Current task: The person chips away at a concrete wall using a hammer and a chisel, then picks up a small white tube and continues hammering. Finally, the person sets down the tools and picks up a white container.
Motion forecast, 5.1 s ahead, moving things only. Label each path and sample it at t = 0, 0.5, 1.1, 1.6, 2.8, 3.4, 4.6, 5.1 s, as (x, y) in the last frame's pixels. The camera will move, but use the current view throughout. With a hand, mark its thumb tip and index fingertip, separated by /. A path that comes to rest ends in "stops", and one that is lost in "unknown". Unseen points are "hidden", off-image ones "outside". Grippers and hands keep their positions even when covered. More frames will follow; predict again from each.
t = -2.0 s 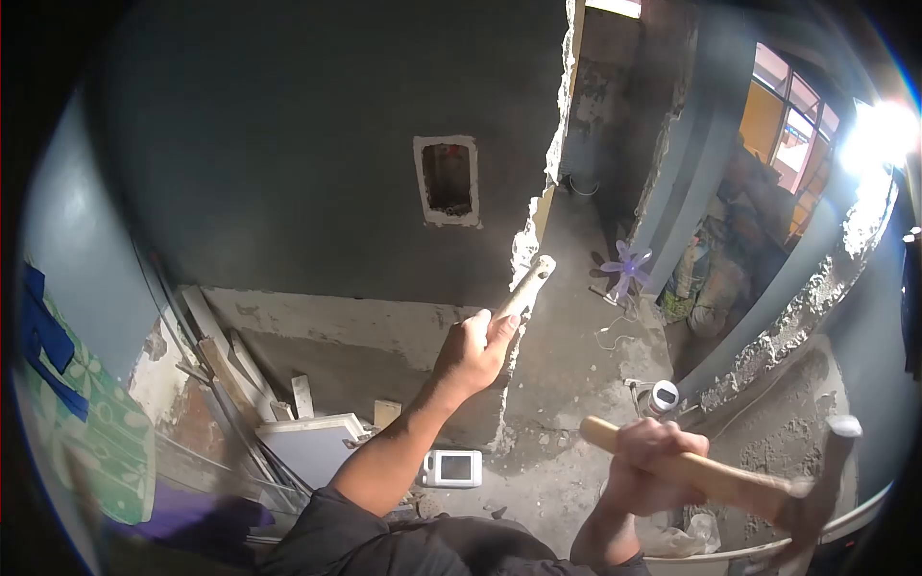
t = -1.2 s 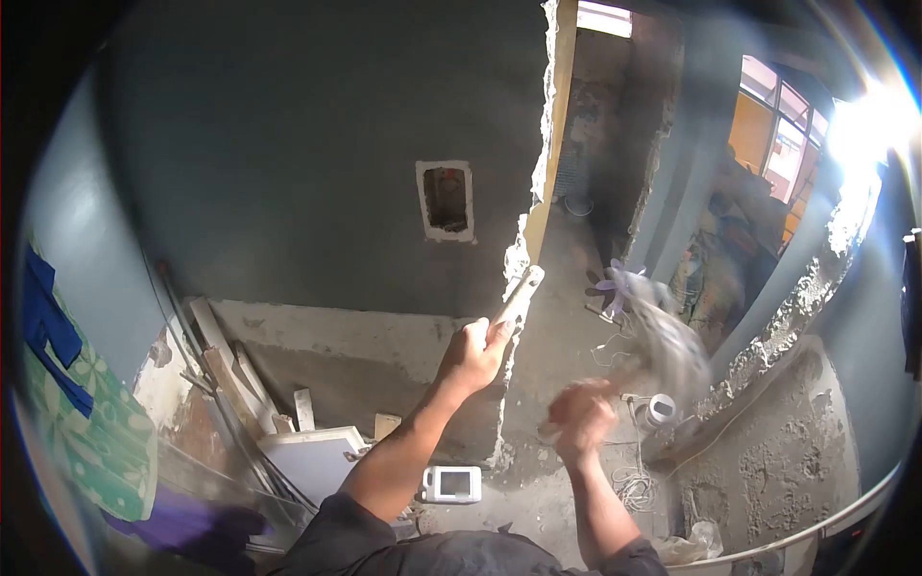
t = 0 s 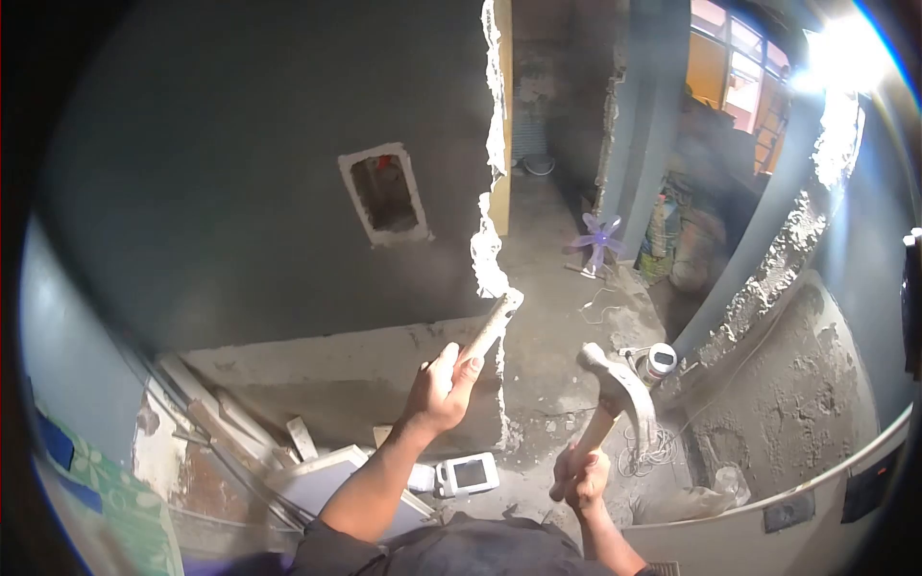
claw hammer with wooden handle: (602, 420) (578, 414) (524, 396) (539, 395) (615, 412) (652, 398) (610, 389) (575, 360)
pale metal chisel bar: (486, 336) (475, 338) (470, 336) (467, 337) (486, 337) (494, 326) (500, 317) (497, 305)
left hand: (479, 357)/(463, 369) (468, 356)/(450, 362) (463, 354)/(445, 360) (460, 355)/(445, 358) (485, 355)/(464, 367) (494, 347)/(471, 367) (502, 343)/(479, 369) (498, 331)/(485, 361)
right hand: (591, 456)/(565, 456) (530, 427)/(529, 433) (513, 427)/(507, 427) (511, 422)/(515, 433) (613, 447)/(587, 442) (619, 424)/(578, 417) (606, 423)/(582, 433) (590, 395)/(571, 408)

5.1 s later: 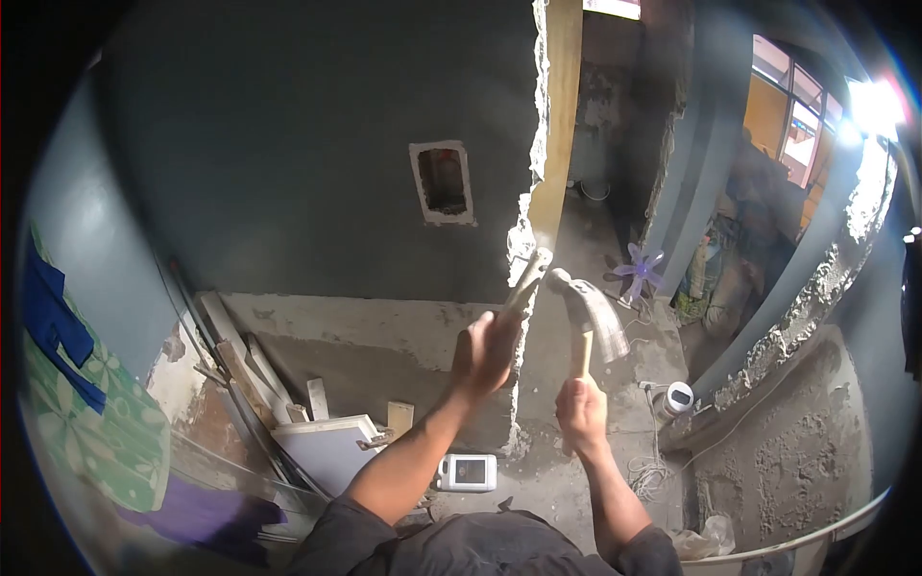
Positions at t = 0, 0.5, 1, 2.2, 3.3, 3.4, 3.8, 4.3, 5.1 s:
claw hammer with wooden handle: (582, 353) (590, 332) (582, 327) (710, 354) (626, 281) (684, 250) (634, 305) (690, 284) (616, 537)
pale metal chisel bar: (521, 289) (523, 287) (522, 291) (534, 271) (530, 272) (527, 272) (530, 276) (540, 287) (535, 298)
left hand: (517, 310)/(502, 338) (520, 308)/(513, 333) (525, 311)/(513, 332) (531, 303)/(521, 326) (528, 287)/(535, 319) (527, 284)/(533, 311) (531, 286)/(534, 313) (540, 286)/(540, 310) (529, 302)/(532, 323)
right hand: (588, 385)/(571, 398) (593, 367)/(577, 379) (619, 357)/(586, 369) (705, 392)/(677, 389) (626, 315)/(628, 322) (687, 282)/(680, 291) (640, 329)/(647, 327) (685, 321)/(683, 316) (606, 554)/(607, 553)

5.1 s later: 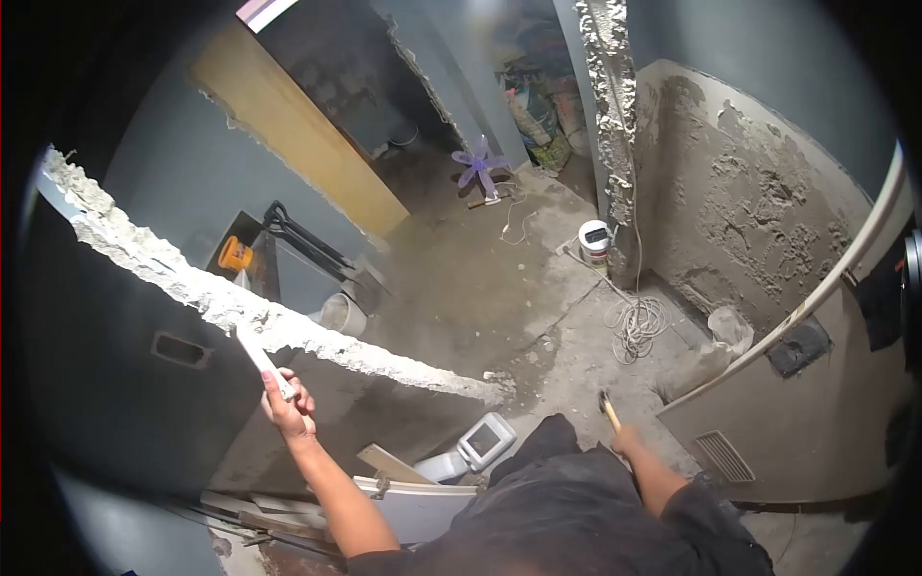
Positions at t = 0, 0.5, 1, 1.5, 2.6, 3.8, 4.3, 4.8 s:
claw hammer with wooden handle: (612, 418) (620, 433) (574, 272) hidden hidden hidden hidden hidden
pale metal chisel bar: (265, 363) (260, 367) (261, 369) (257, 361) (265, 353) (330, 302) (335, 348) (353, 317)
left hand: (259, 373)/(284, 376) (260, 379)/(269, 379) (269, 383)/(259, 376) (273, 380)/(261, 390) (268, 339)/(267, 360) (324, 328)/(313, 317) (333, 352)/(322, 356) (362, 339)/(356, 331)
right hand: (615, 440)/(618, 437) (639, 453)/(639, 449) (585, 286)/(588, 287) (544, 286)/(548, 285) (627, 336)/(629, 336) (637, 335)/(640, 337) stops

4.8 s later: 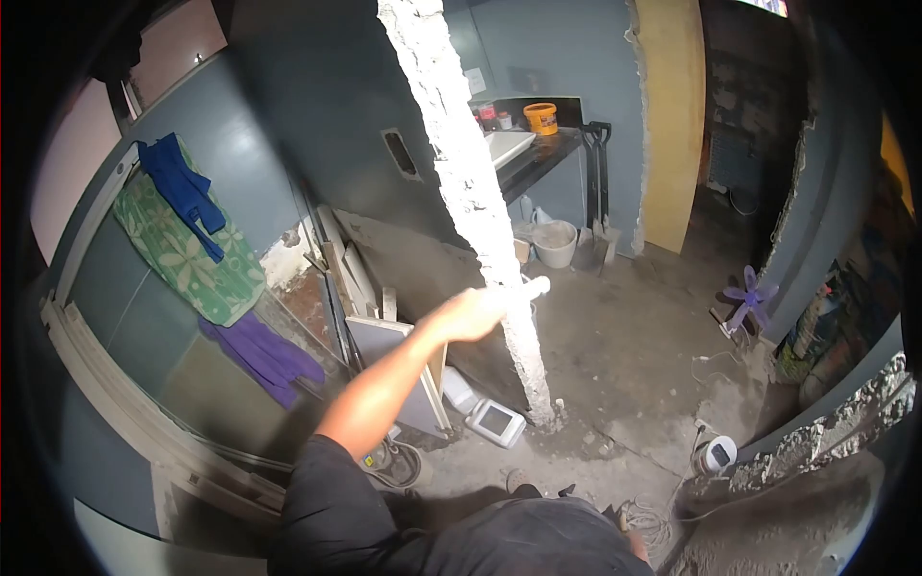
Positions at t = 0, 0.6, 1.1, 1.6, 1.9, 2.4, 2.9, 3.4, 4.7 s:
claw hammer with wooden handle: hidden (633, 314) (555, 156) (532, 217) (624, 151) (581, 179) (565, 214) (525, 213) (622, 263)
pale metal chisel bar: (521, 294) (449, 194) (446, 196) (461, 194) (456, 195) (459, 205) (466, 194) (457, 197) (452, 204)
left hand: (506, 312)/(511, 301) (442, 191)/(432, 207) (446, 197)/(436, 205) (449, 203)/(438, 212) (451, 205)/(455, 202) (453, 200)/(450, 205) (458, 202)/(450, 211) (455, 200)/(449, 208) (446, 209)/(432, 206)
right hand: (615, 535)/(615, 538) (618, 353)/(622, 356) (557, 202)/(558, 208) (531, 237)/(544, 244) (589, 182)/(583, 177) (570, 215)/(576, 232) (556, 240)/(564, 251) (532, 230)/(545, 234) (553, 281)/(552, 260)

